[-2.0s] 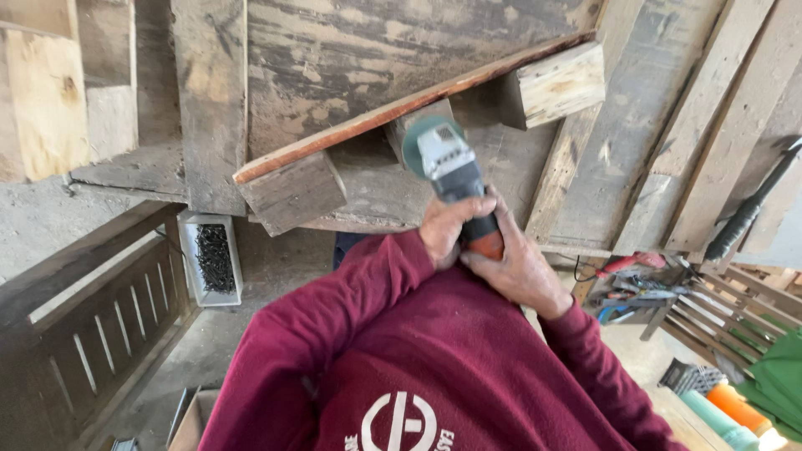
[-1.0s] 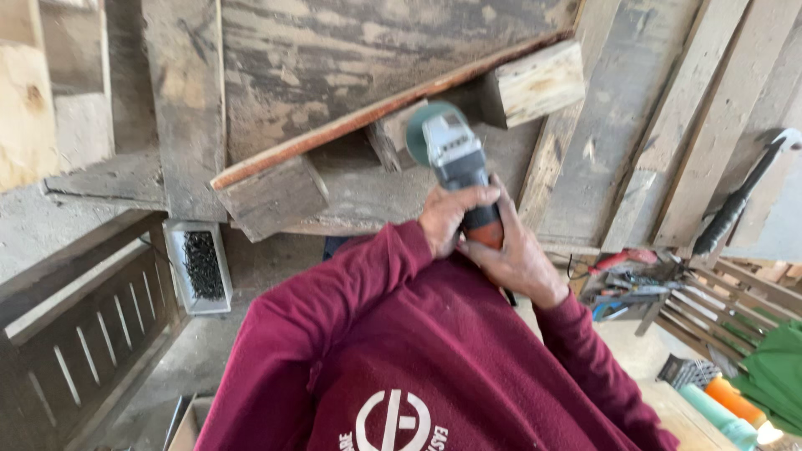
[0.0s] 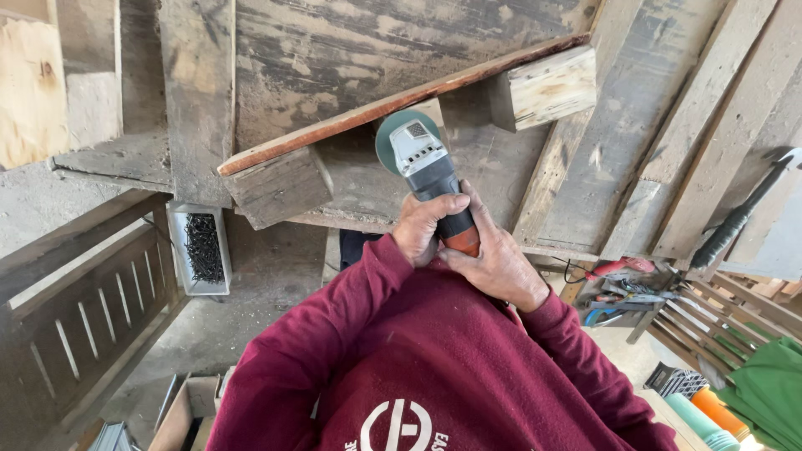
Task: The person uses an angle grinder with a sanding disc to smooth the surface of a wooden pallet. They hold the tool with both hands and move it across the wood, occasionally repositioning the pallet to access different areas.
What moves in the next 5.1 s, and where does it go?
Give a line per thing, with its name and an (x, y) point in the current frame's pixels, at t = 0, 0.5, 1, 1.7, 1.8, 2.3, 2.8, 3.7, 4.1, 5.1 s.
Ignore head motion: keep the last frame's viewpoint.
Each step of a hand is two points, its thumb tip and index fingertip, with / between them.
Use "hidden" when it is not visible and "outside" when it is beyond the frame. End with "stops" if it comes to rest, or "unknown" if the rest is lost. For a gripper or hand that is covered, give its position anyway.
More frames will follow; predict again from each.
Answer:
angle grinder with green sanding disc: (431, 177) (472, 186) (481, 206) (465, 209) (455, 212) (482, 197) (459, 199) (457, 215) (463, 184) (366, 166)
left hand: (462, 200)/(461, 189) (502, 212)/(498, 198) (513, 225)/(508, 211) (493, 232)/(488, 215) (485, 239)/(481, 222) (509, 226)/(503, 205) (489, 223)/(488, 208) (488, 236)/(481, 217) (494, 211)/(487, 195) (393, 185)/(401, 171)
right hand: (445, 257)/(471, 181) (482, 263)/(515, 191) (491, 275)/(520, 203) (470, 278)/(503, 210) (466, 280)/(493, 214) (484, 264)/(519, 205) (466, 267)/(497, 200) (469, 280)/(496, 213) (472, 258)/(505, 192) (393, 241)/(409, 164)

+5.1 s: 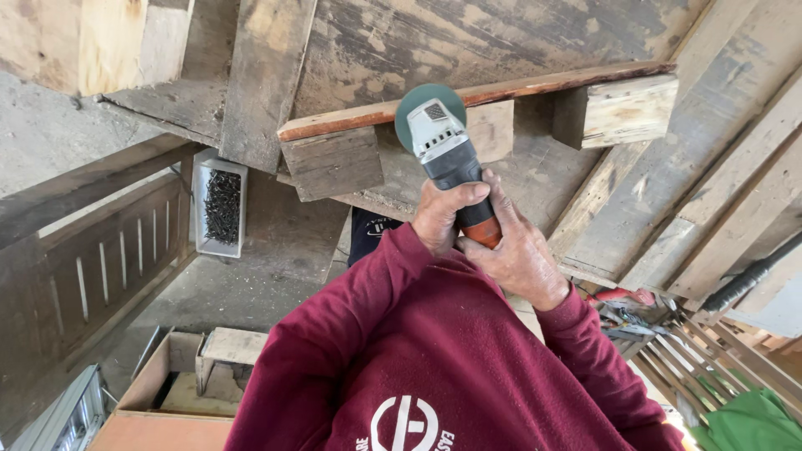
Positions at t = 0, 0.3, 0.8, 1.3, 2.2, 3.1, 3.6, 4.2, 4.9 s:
angle grinder with green sanding disc: (451, 162) (483, 162) (546, 159) (428, 140) (340, 151) (322, 148) (371, 221) (364, 235) (367, 233)
left hand: (481, 188)/(485, 174) (510, 188)/(513, 174) (574, 190)/(571, 173) (459, 165)/(458, 143) (372, 168)/(372, 139) (356, 162)/(361, 141) (399, 244)/(407, 222) (391, 251)/(392, 228) (395, 248)/(394, 224)
right hand: (462, 242)/(496, 168) (487, 242)/(527, 170) (532, 233)/(588, 168) (449, 215)/(471, 139) (387, 218)/(370, 137) (377, 218)/(359, 134) (403, 292)/(410, 215) (383, 301)/(395, 225) (386, 300)/(406, 224)

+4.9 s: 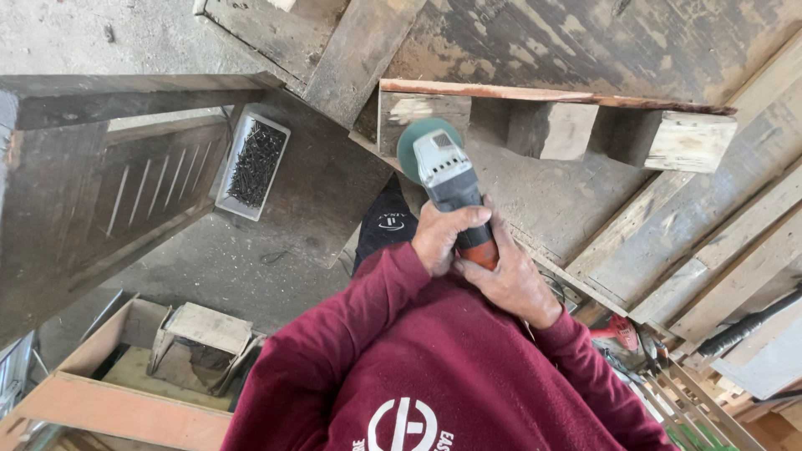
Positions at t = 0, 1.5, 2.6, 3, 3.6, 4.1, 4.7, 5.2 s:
angle grinder with green sanding disc: (452, 189) (482, 176) (500, 160) (500, 153) (468, 155) (436, 158) (432, 174) (438, 207)
left hand: (483, 206)/(479, 187) (507, 200)/(508, 190) (529, 161)/(527, 159) (532, 154)/(527, 148) (492, 157)/(493, 152) (467, 176)/(467, 160) (465, 202)/(465, 189) (465, 213)/(461, 193)
right hand: (457, 260)/(491, 189) (476, 249)/(518, 187) (512, 229)/(525, 167) (513, 223)/(519, 166) (485, 228)/(496, 151) (463, 235)/(476, 153) (465, 251)/(475, 179) (461, 267)/(468, 193)

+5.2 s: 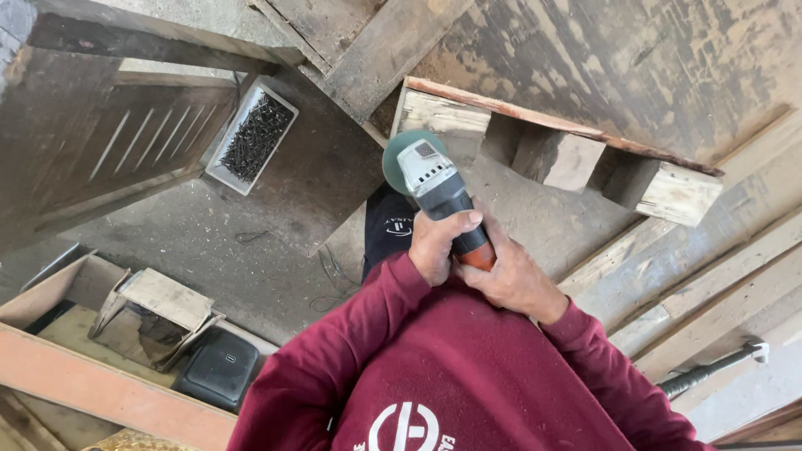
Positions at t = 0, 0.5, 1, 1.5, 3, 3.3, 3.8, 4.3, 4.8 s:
angle grinder with green sanding disc: (442, 195) (437, 183) (443, 215) (454, 211) (484, 193) (493, 197) (506, 198) (509, 182) (501, 160)
left hand: (470, 204)/(468, 186) (469, 216)/(471, 200) (470, 224)/(471, 204) (481, 238)/(482, 222) (509, 218)/(510, 205) (516, 220)/(518, 209) (533, 224)/(531, 211) (536, 207)/(535, 195) (529, 180)/(531, 175)
right hand: (455, 260)/(475, 188) (459, 266)/(476, 195) (460, 280)/(475, 202) (472, 285)/(492, 210) (487, 267)/(523, 199) (491, 270)/(530, 201) (495, 269)/(541, 205) (500, 253)/(541, 195) (498, 235)/(533, 175)

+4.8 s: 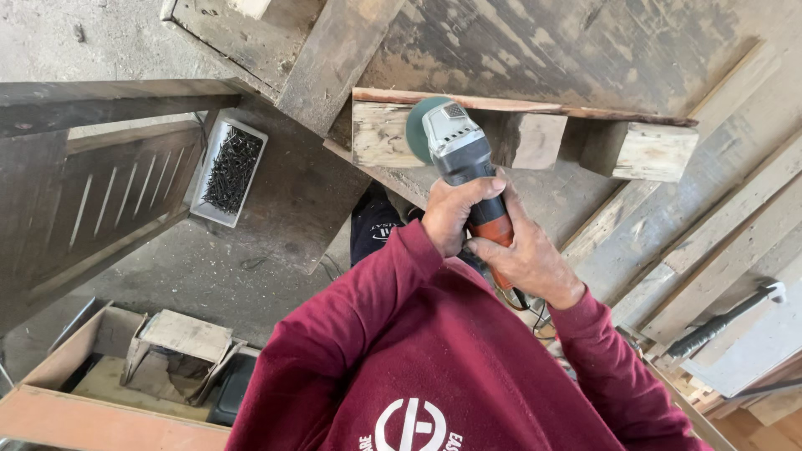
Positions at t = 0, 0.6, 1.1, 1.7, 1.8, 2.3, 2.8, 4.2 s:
angle grinder with green sanding disc: (465, 169) (470, 199) (460, 197) (465, 218) (466, 226) (454, 224) (466, 209) (422, 182)
left hand: (494, 187)/(497, 178) (499, 220)/(500, 208) (488, 222)/(487, 209) (491, 240)/(491, 221) (494, 255)/(493, 238) (479, 250)/(478, 231) (492, 233)/(487, 211) (451, 212)/(451, 190)
right hand: (474, 245)/(501, 177) (470, 270)/(505, 197) (462, 269)/(495, 208) (465, 285)/(500, 220) (470, 296)/(497, 238) (462, 293)/(491, 230) (472, 281)/(504, 212) (461, 257)/(466, 178)

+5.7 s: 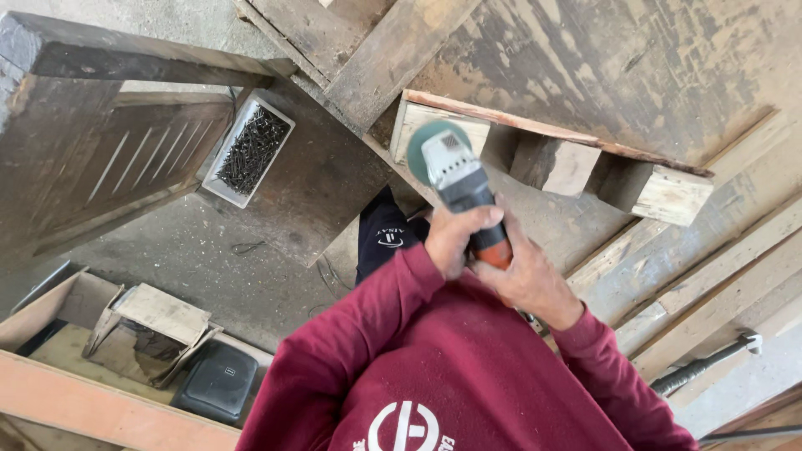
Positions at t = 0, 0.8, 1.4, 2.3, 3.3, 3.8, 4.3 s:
angle grinder with green sanding disc: (465, 190) (438, 213) (496, 225) (434, 216) (508, 206) (521, 246) (566, 256)
left hand: (493, 209)/(493, 192) (466, 236)/(465, 220) (520, 251)/(516, 234) (463, 239)/(458, 217) (532, 233)/(528, 225) (544, 271)/(535, 258) (586, 289)/(572, 269)
right hand: (474, 265)/(500, 191) (458, 286)/(476, 214) (492, 288)/(529, 231) (448, 284)/(469, 216) (506, 284)/(538, 220) (512, 311)/(545, 258) (544, 313)/(583, 276)

